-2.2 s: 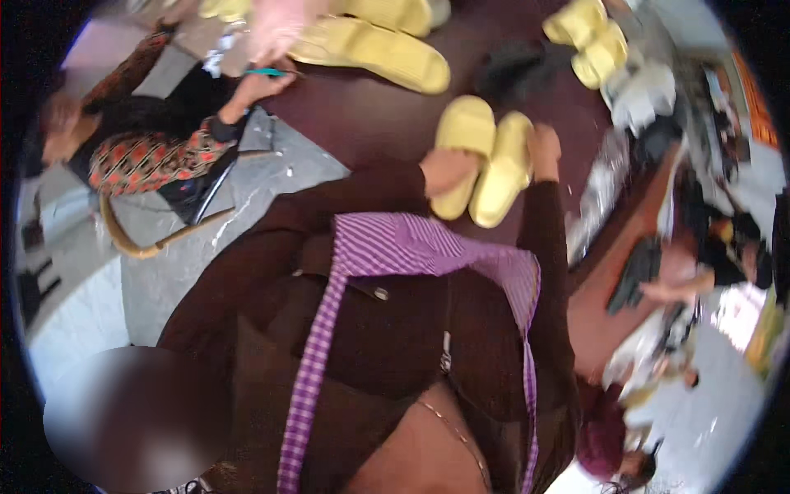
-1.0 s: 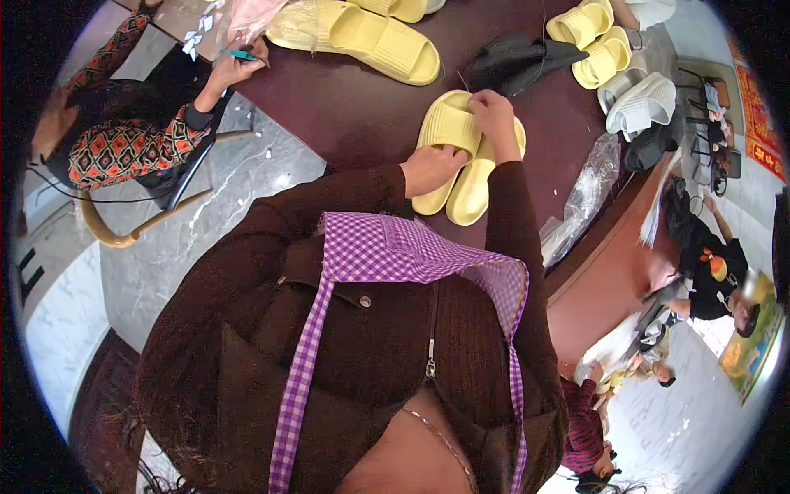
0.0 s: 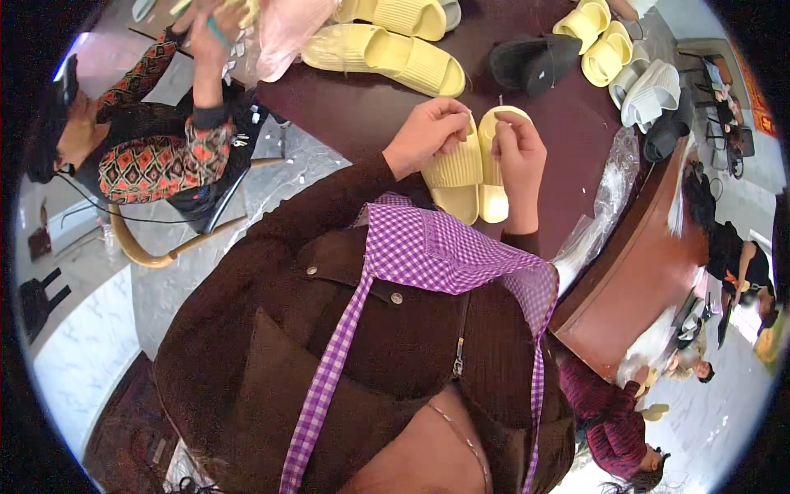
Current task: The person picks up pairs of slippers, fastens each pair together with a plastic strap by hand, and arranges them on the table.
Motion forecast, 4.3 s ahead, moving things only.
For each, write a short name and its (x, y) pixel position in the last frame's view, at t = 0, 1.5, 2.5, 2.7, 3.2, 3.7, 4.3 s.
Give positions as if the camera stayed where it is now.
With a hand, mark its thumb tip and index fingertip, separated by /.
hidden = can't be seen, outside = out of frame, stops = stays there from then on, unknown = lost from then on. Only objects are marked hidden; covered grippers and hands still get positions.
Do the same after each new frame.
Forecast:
yellow slipper: (454, 167) (454, 167) (454, 167) (454, 167) (453, 166) (569, 206) (655, 261)
yellow slipper: (495, 173) (495, 173) (495, 173) (500, 182) (509, 175) (595, 203) (652, 287)
thin plastic strap: (497, 109) (470, 134) (481, 131) hidden hidden hidden hidden
left hand: (465, 118)/(468, 121) (462, 129)/(464, 128) (470, 133)/(473, 128) (439, 120)/(441, 100) (361, 96)/(347, 91) (382, 94)/(376, 96) outside
right hand: (501, 126)/(498, 119) (477, 135)/(477, 135) (490, 136)/(491, 135) (513, 160)/(517, 153) (477, 168)/(494, 153) (602, 199)/(597, 191) (549, 185)/(550, 176)

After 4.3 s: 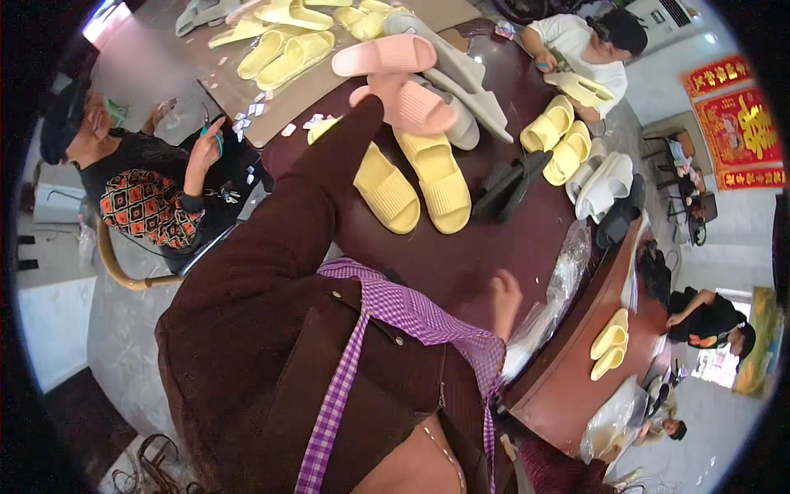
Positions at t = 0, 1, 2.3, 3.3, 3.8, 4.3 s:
pair of pink slippers: (397, 84) (642, 344) (607, 386) stops
yellow slipper: (443, 191) (443, 191) (428, 187) (413, 266) (432, 275) (436, 273)
yellow slipper: (425, 148) (425, 148) (392, 136) (479, 281) (507, 336) (479, 284)
left hand: (407, 85)/(403, 79) (432, 232)/(436, 227) (424, 215)/(413, 208) (383, 259)/(392, 241) (429, 243)/(440, 236) (454, 249)/(462, 239)
right hand: (500, 281)/(502, 273) (625, 370)/(630, 361) (449, 221)/(442, 226) (498, 293)/(492, 282) (528, 355)/(529, 345) (515, 318)/(519, 314)

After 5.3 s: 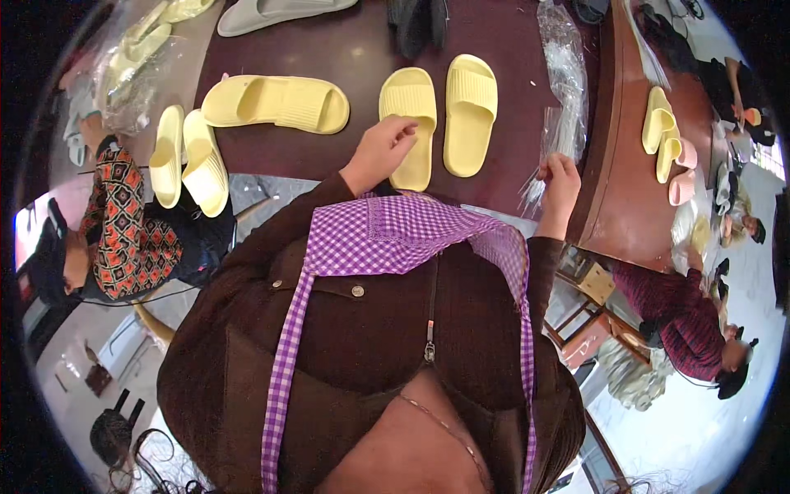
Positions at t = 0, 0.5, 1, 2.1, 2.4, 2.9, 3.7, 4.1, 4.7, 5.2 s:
nested pair of yellow slippers: (275, 103) (275, 103) (275, 103) (275, 103) (275, 103) (273, 82) (372, 67) (403, 62) (387, 32) (280, 36)
pair of yellow slippers: (188, 158) (188, 158) (188, 158) (188, 158) (181, 138) (184, 118) (465, 66) (510, 60) (667, 111) (667, 111)
thin plastic strap: (543, 167) (527, 146) (505, 101) (486, 75) hidden hidden hidden hidden hidden hidden
left hand: (411, 139)/(416, 125) (517, 144)/(525, 139) (502, 120)/(502, 126) (364, 132)/(366, 122) (227, 145)/(212, 148) (200, 133)/(182, 133) (456, 87)/(450, 33) (411, 89)/(403, 30) (359, 71)/(350, 36) (259, 91)/(265, 76)
right hand: (554, 157)/(549, 155) (526, 153)/(523, 153) (537, 111)/(544, 91) (466, 87)/(457, 90) (442, 108)/(436, 112) (423, 120)/(418, 125) (502, 103)/(512, 92) (537, 84)/(542, 78) (573, 108)/(568, 101) (459, 116)/(449, 112)

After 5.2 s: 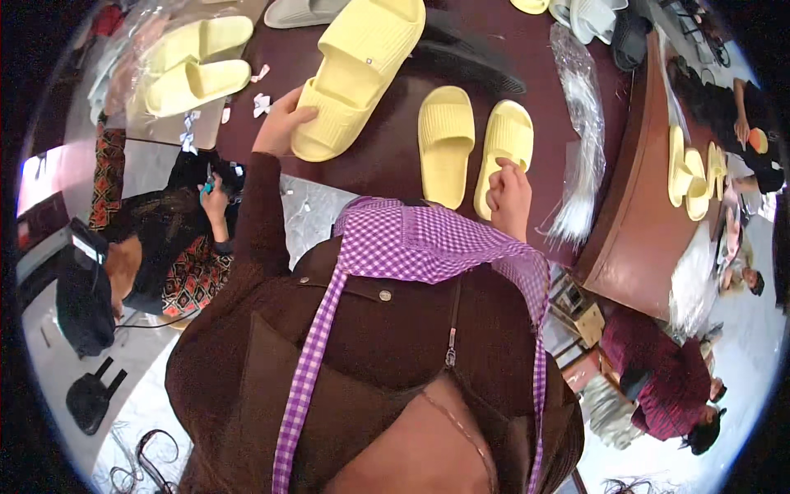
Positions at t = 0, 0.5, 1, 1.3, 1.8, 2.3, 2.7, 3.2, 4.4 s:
yellow slipper: (446, 146) (446, 146) (446, 146) (446, 146) (446, 146) (446, 146) (446, 146) (448, 150) (458, 165)
yellow slipper: (505, 148) (505, 148) (505, 148) (505, 148) (505, 158) (504, 158) (503, 160) (496, 166) (502, 172)
nested pair of yellow slippers: (358, 68) (356, 44) (367, 78) stops
thin plastic strap: hidden (527, 117) (522, 158) (478, 222) (494, 170) (537, 112) (535, 113) (506, 103) (486, 106)
left hand: (318, 109)/(321, 89) (345, 58)/(334, 52) (481, 207)/(478, 212) (461, 219)/(458, 214) (469, 188)/(470, 184) (475, 183)/(471, 181) (478, 201)/(478, 201) (464, 162)/(466, 152) (485, 128)/(486, 115)
right hand: (505, 166)/(496, 159) (514, 155)/(507, 148) (515, 180)/(506, 170) (502, 207)/(494, 200) (514, 163)/(512, 160) (535, 116)/(539, 116) (532, 118)/(534, 116) (508, 109)/(508, 107) (493, 109)/(492, 103)

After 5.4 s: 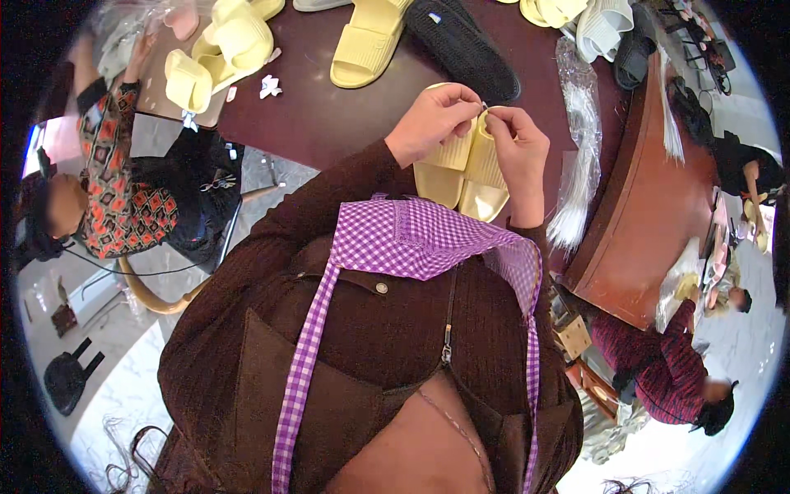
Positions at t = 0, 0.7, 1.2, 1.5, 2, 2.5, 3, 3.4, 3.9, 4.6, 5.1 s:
yellow slipper: (444, 158) (444, 158) (444, 158) (444, 158) (444, 158) (442, 148) (597, 163) (683, 205) (683, 205) hidden hidden
yellow slipper: (485, 170) (485, 170) (485, 170) (485, 170) (491, 170) (495, 143) (629, 147) (690, 235) (690, 235) hidden hidden
thin plastic strap: (484, 106) (482, 129) (478, 125) (480, 137) hidden hidden hidden hidden hidden hidden hidden
pair of yellow slippers: (212, 59) (212, 59) (212, 59) (212, 59) (208, 85) (352, 95) (482, 128) (505, 139) (500, 160) (696, 208) (696, 208)
left hand: (477, 106)/(480, 110) (474, 130)/(477, 132) (472, 126)/(477, 130) (475, 137)/(478, 140) (211, 97)/(192, 109) (402, 99)/(398, 97) (524, 145)/(523, 142) (535, 152)/(536, 149) (538, 171)/(543, 151) (431, 79)/(436, 64) (235, 87)/(225, 84)
right hand: (492, 117)/(493, 112) (489, 140)/(490, 133) (486, 136)/(486, 131) (489, 138)/(489, 137) (513, 147)/(511, 141) (470, 147)/(487, 142) (630, 178)/(626, 177) (587, 169)/(595, 160) (578, 182)/(561, 171) (637, 234)/(634, 220) (502, 164)/(496, 162)

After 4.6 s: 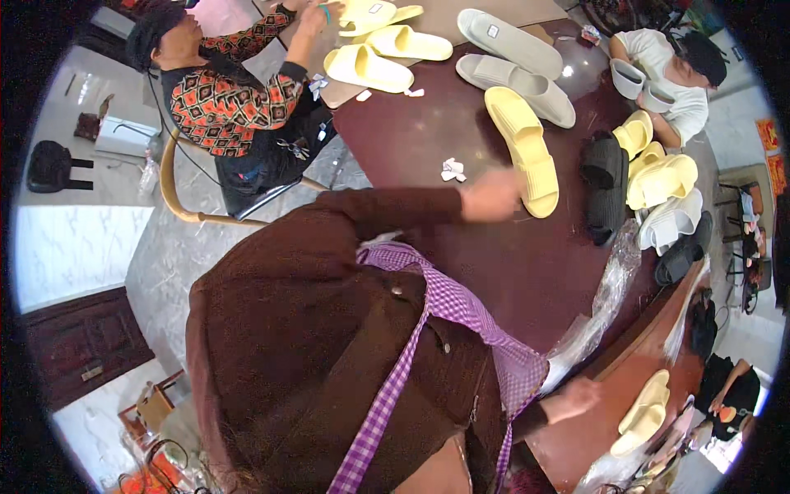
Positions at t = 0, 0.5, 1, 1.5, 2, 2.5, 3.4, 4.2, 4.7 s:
nested pair of yellow slippers: (523, 148) (523, 148) (523, 148) (523, 148) (523, 148) (523, 148) (519, 152) (509, 258) (507, 257)
yellow slipper: (368, 69) (368, 63) (503, 162) (526, 284) (523, 277) (518, 264) (635, 398) stops
yellow slipper: (409, 44) (409, 44) (420, 113) (444, 206) (472, 234) (485, 276) (630, 409) stops
left hand: (516, 204)/(527, 194) (364, 85)/(358, 75) (492, 175)/(489, 168) (504, 234)/(518, 215) (460, 199)/(459, 191) (502, 242)/(501, 241) (513, 133)/(505, 91) (494, 254)/(494, 246) (540, 208)/(532, 207)
right hand: (592, 401)/(596, 389) (523, 296)/(519, 290) (484, 256)/(503, 247) (514, 304)/(523, 298) (512, 307)/(516, 292) (505, 296)/(511, 282) (558, 322)/(559, 314) (527, 297)/(534, 293) (487, 314)/(500, 298)

